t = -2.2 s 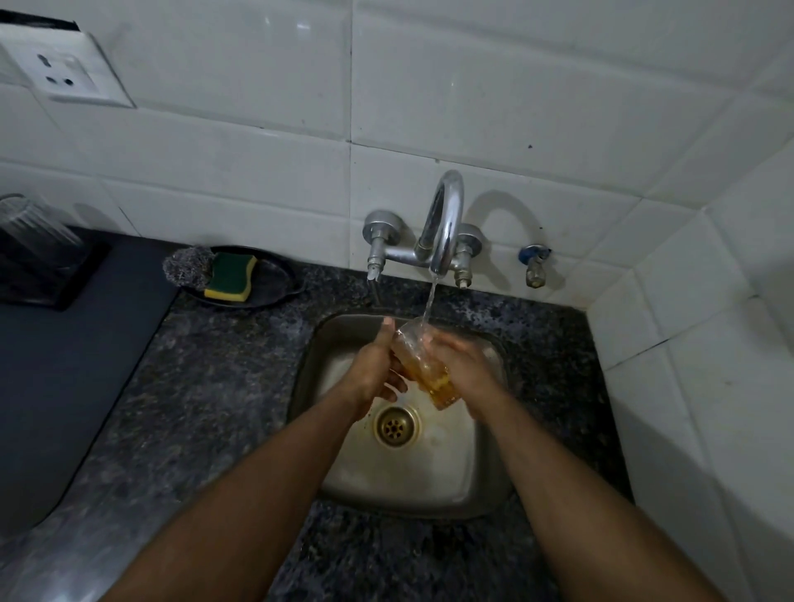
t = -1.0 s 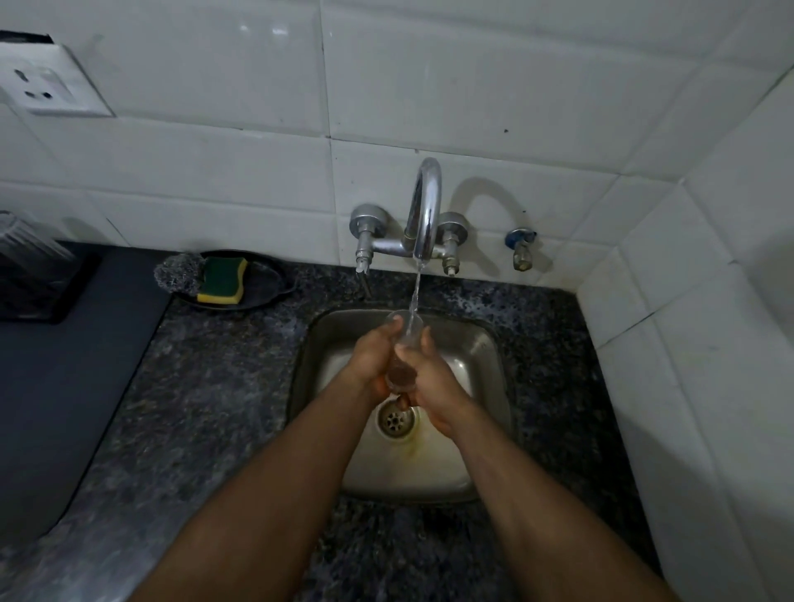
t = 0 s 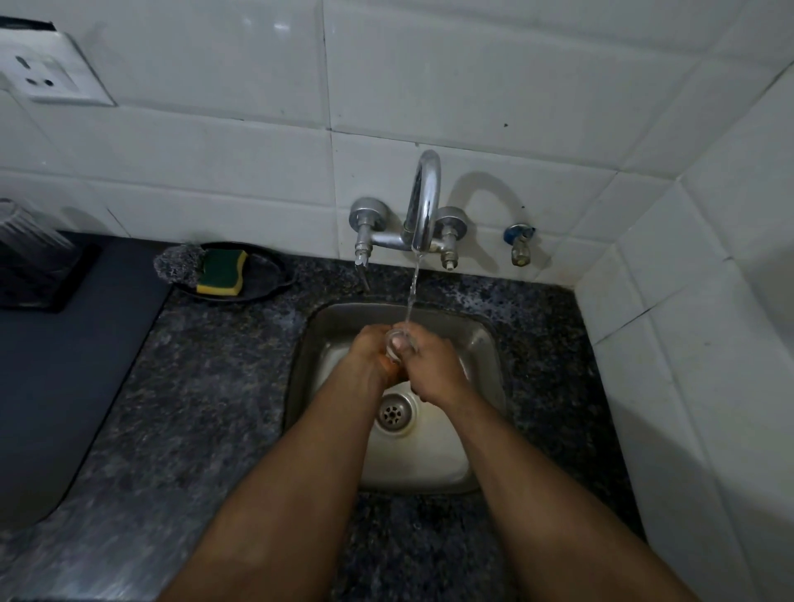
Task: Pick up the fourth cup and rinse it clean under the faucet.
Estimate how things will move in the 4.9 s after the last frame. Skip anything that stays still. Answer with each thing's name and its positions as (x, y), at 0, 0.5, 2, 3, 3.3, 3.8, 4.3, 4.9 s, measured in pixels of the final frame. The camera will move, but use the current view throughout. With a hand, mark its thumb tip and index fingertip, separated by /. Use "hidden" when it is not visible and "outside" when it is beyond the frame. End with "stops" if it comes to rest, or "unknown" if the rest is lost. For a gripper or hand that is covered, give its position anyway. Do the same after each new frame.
clear ribbed drinking glass: (398, 346) (392, 348) (387, 344) (380, 343) (387, 339) (424, 345) (399, 320) (403, 317)
left hand: (391, 331)/(411, 337) (381, 334)/(403, 339) (399, 324)/(407, 332) (366, 317)/(400, 326) (370, 327)/(401, 329) (434, 347)/(427, 323) (381, 325)/(397, 304) (369, 277)/(358, 274)
right hand: (397, 334)/(390, 329) (407, 328)/(394, 329) (398, 326)/(388, 339) (391, 323)/(382, 329) (412, 314)/(393, 325) (403, 380)/(421, 330) (380, 345)/(404, 311) (383, 341)/(408, 308)

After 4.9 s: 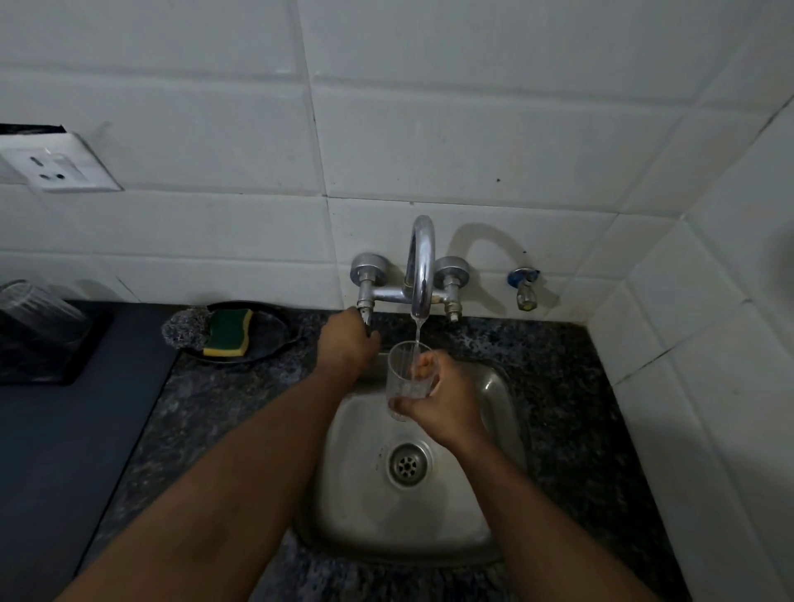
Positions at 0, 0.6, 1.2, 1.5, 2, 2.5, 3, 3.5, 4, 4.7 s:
clear ribbed drinking glass: (408, 379) (416, 392) (421, 434) (406, 416) (398, 412) (378, 416) (368, 408) (369, 407) (368, 412) (343, 428)
left hand: (373, 333)/(362, 331) (388, 354)/(398, 374) (408, 383)/(415, 400) (379, 393)/(396, 411) (370, 407)/(376, 418) (317, 450)/(316, 402) (301, 451)/(315, 404) (298, 451)/(310, 410) (295, 457)/(311, 410) (286, 465)/(273, 471)
right hand: (390, 405)/(413, 368) (400, 424)/(418, 384) (403, 443)/(414, 426) (407, 421)/(415, 386) (396, 438)/(402, 396) (375, 433)/(383, 401) (362, 421)/(376, 391) (361, 421)/(375, 390) (363, 424)/(373, 395) (335, 441)/(353, 416)

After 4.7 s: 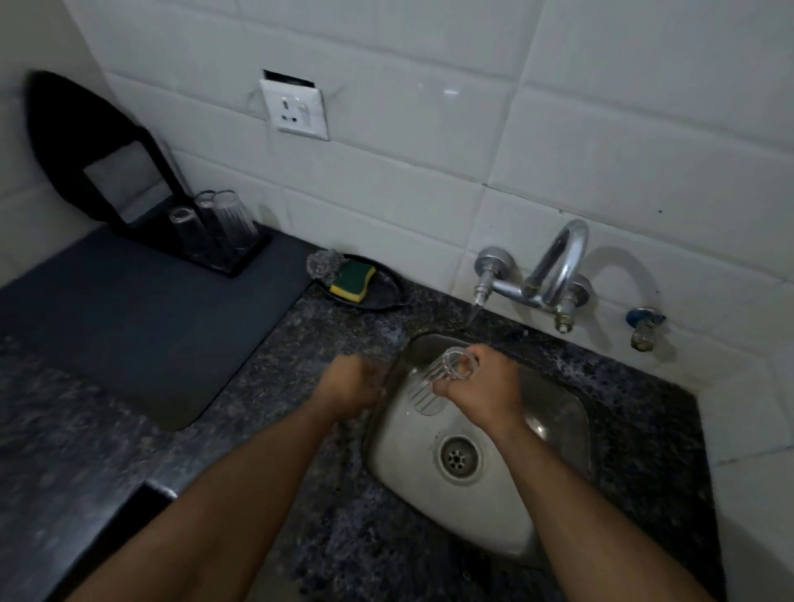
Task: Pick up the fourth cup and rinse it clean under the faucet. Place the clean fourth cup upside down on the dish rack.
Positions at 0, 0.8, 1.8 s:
clear ribbed drinking glass: (443, 380) (204, 249) (197, 231)
left hand: (381, 395)/(368, 395) (196, 306)/(185, 281) (193, 315)/(180, 271)
right hand: (433, 388)/(455, 373) (195, 256)/(213, 236) (189, 238)/(200, 216)

